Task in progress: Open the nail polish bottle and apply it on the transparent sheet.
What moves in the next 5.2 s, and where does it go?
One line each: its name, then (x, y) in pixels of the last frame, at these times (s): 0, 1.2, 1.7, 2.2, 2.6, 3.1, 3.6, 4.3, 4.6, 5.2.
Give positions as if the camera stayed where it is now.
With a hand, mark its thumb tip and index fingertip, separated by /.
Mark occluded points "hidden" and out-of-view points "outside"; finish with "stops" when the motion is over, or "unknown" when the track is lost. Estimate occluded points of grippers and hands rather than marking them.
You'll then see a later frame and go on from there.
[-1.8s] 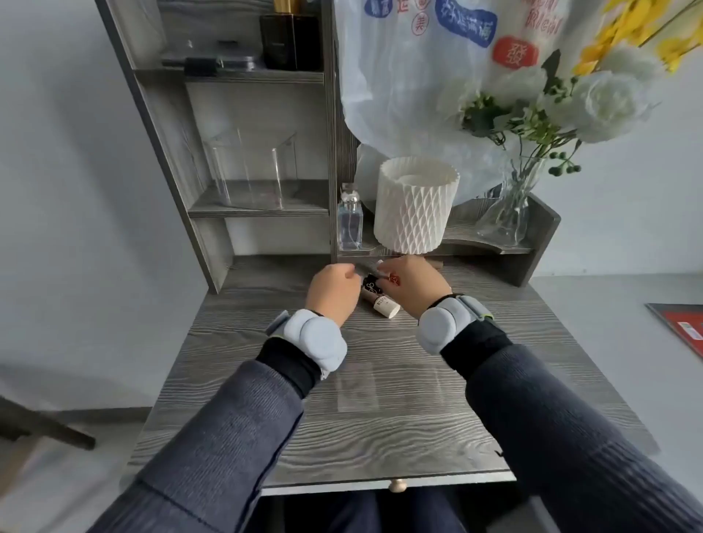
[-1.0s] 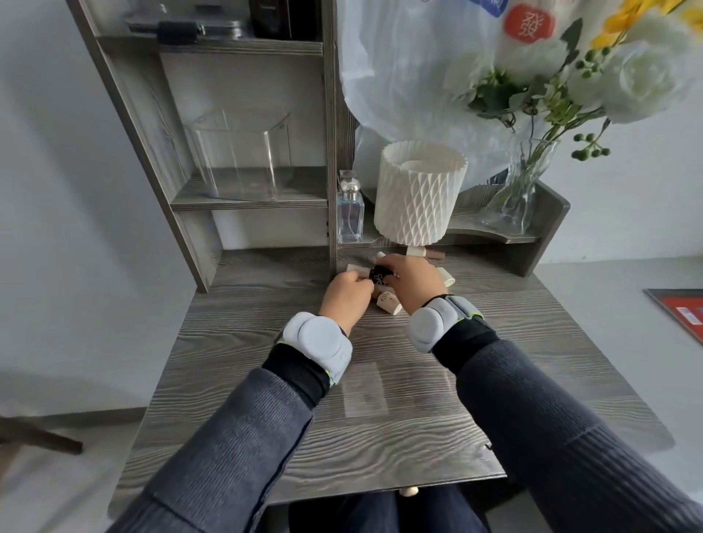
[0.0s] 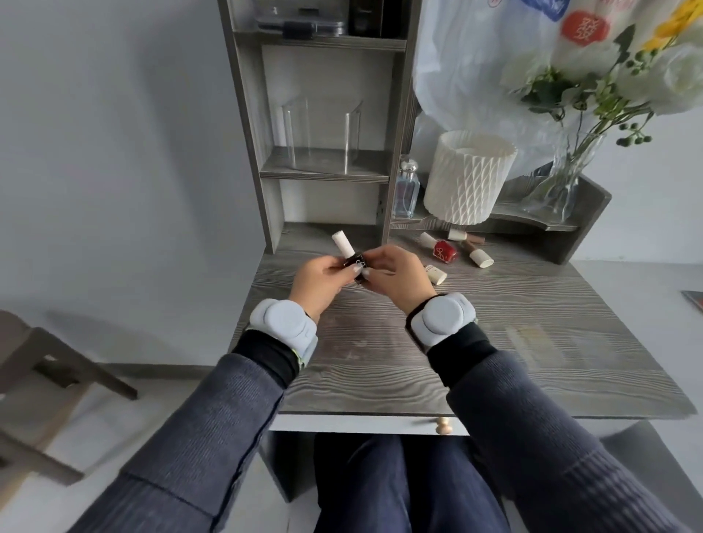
dark red nail polish bottle: (357, 266) (338, 284) (343, 285) stops
white nail polish cap with brush: (343, 244) (345, 265) stops
left hand: (359, 266)/(357, 263) (350, 291)/(342, 283) (346, 288)/(347, 281) (347, 291)/(343, 276) (347, 291)/(344, 276) (348, 291)/(342, 279) stops
right hand: (366, 273)/(363, 261) (332, 265)/(349, 259) (333, 265)/(338, 259) (331, 265)/(353, 258) (338, 266)/(344, 258) (324, 267)/(351, 261) (339, 267)/(352, 262) (326, 268)/(351, 261) (335, 269)/(344, 263) (331, 267)/(342, 254)

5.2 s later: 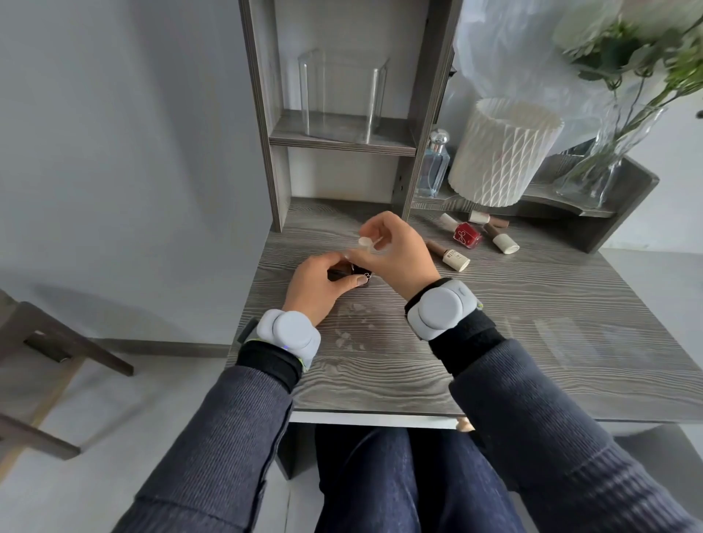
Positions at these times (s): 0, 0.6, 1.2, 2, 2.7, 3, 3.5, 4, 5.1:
white nail polish cap with brush: (365, 245) (365, 246) (365, 248) (363, 245) (374, 236) (385, 232) (401, 252) (405, 288) (390, 309)
left hand: (366, 277)/(362, 267) (365, 276)/(362, 263) (365, 276)/(366, 260) (364, 276)/(363, 262) (363, 277)/(363, 255) (364, 276)/(356, 251) (344, 298)/(338, 275) (352, 334)/(348, 296) (367, 342)/(349, 299)
right hand: (348, 250)/(361, 236) (359, 249)/(356, 240) (363, 247)/(363, 245) (355, 241)/(370, 242) (376, 233)/(373, 230) (386, 229)/(386, 224) (405, 248)/(407, 249) (408, 279)/(414, 286) (389, 303)/(382, 304)

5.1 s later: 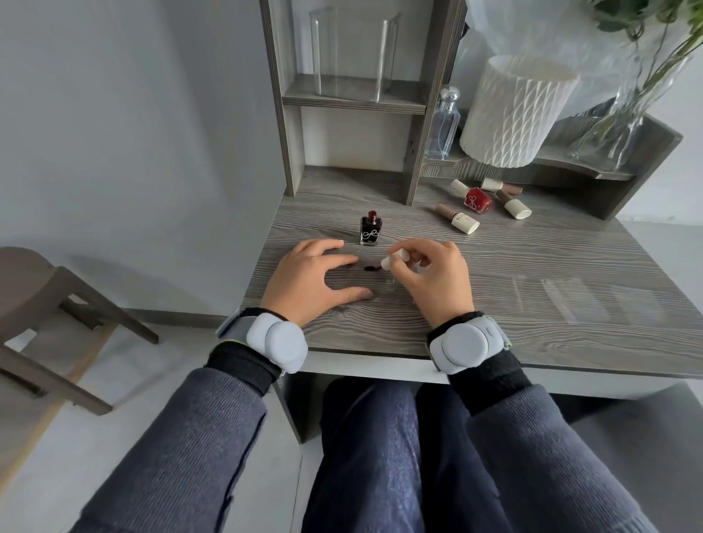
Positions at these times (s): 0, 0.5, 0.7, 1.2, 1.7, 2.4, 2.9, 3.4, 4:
right hand: (394, 253)/(388, 256) (389, 250)/(387, 251) (385, 255)/(380, 250) (401, 251)/(396, 252) (385, 260)/(380, 264) (384, 256)/(377, 256) (389, 251)/(380, 255) (389, 259)/(382, 271) (399, 252)/(393, 257)

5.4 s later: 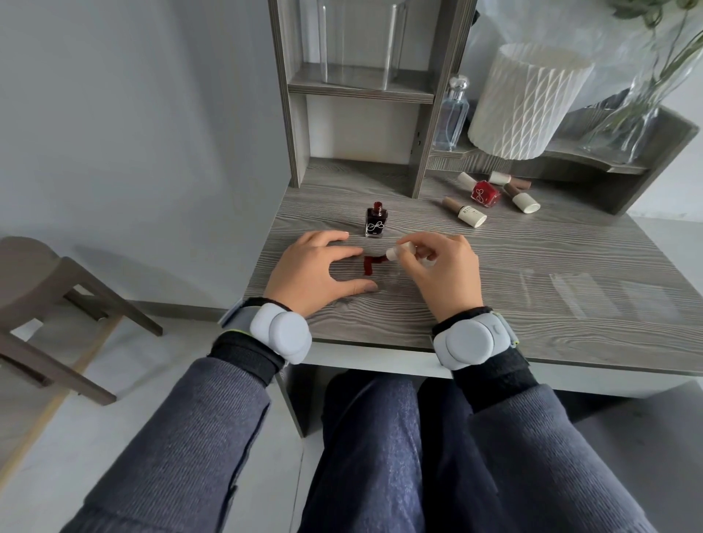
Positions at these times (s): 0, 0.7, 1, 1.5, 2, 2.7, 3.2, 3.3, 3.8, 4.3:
white nail polish cap with brush: (400, 252) (407, 250) (397, 256) (394, 254) (412, 244) (412, 248) (413, 244) (404, 250) (410, 251) (408, 255)
right hand: (403, 240)/(396, 247) (411, 241)/(403, 250) (394, 246)/(391, 253) (394, 245)/(387, 247) (418, 233)/(416, 242) (416, 242)/(412, 247) (419, 241)/(414, 245) (406, 244)/(402, 251) (413, 244)/(410, 249) (405, 247)/(406, 251)

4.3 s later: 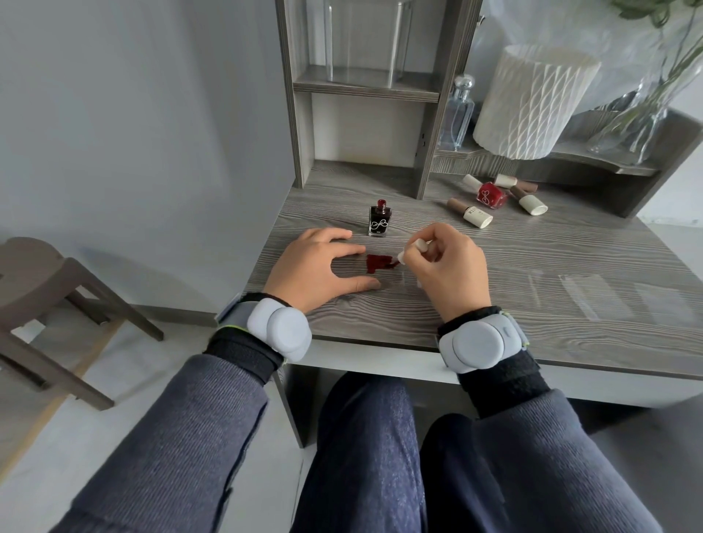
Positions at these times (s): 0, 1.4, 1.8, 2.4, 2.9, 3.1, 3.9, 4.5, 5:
white nail polish cap with brush: (412, 252) (414, 250) (398, 259) (402, 247) (390, 254) (395, 249) (393, 255) (396, 252) (413, 249)
right hand: (409, 244)/(410, 248) (411, 246)/(412, 248) (393, 255)/(396, 256) (396, 244)/(401, 246) (389, 250)/(387, 249) (395, 244)/(390, 247) (394, 247)/(390, 252) (398, 245)/(391, 252) (416, 242)/(415, 252)

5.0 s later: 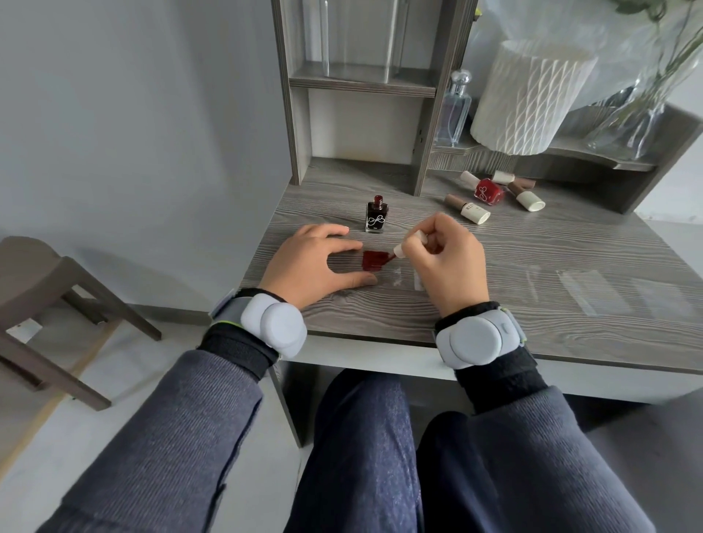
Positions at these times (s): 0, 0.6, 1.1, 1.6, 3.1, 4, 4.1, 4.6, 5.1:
white nail polish cap with brush: (410, 244) (413, 243) (410, 254) (403, 257) (408, 245) (414, 246) stops
right hand: (413, 237)/(412, 247) (412, 241)/(407, 239) (401, 252)/(405, 254) (395, 256)/(397, 257) (405, 243)/(396, 238) (410, 244)/(405, 243) (408, 244)/(404, 242) (410, 244)/(406, 245) (414, 246)/(410, 248)

